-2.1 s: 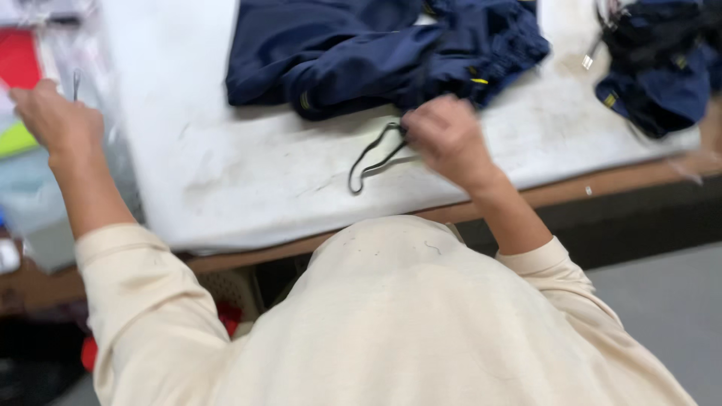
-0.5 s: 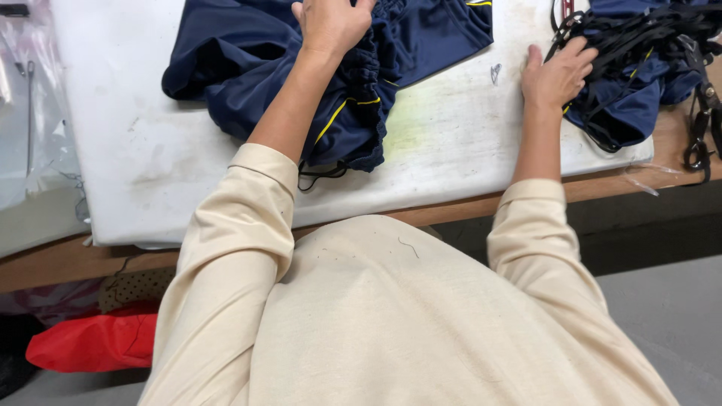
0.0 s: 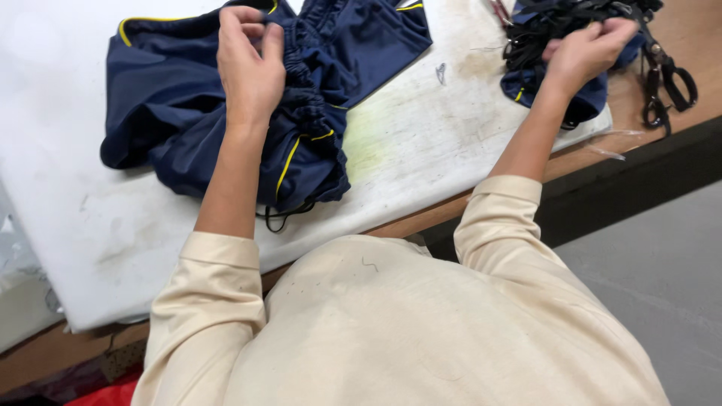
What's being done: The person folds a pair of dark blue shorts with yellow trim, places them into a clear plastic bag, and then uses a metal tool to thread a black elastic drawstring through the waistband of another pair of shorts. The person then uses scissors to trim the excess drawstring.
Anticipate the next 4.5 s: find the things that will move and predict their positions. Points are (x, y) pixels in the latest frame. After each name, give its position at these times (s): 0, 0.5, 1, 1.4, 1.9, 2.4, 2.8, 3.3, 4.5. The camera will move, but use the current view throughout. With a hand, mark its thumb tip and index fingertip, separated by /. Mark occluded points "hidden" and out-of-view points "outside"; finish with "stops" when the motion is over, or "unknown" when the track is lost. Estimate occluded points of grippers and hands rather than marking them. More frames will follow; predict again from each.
navy shorts with yellow trim: (259, 101) (251, 125) (236, 154) (241, 165) (247, 169) (246, 176) (245, 179) (244, 180) (250, 177)
small thread snips: (500, 11) outside (360, 123) (338, 147) (345, 137) (348, 168) (341, 173) (344, 170) (360, 165)
left hand: (283, 31)/(256, 18) (322, 88)/(294, 66) (293, 131)/(286, 90) (314, 147)/(296, 117) (338, 148)/(311, 127) (345, 153)/(316, 129) (344, 155)/(318, 136) (341, 155)/(319, 144) (334, 148)/(319, 132)
right hand: (597, 8)/(620, 7) outside (384, 110)/(382, 96) (318, 143)/(318, 127) (366, 134)/(359, 112) (361, 151)/(371, 150) (357, 155)/(366, 150) (358, 155)/(370, 151) (368, 148)/(381, 147)

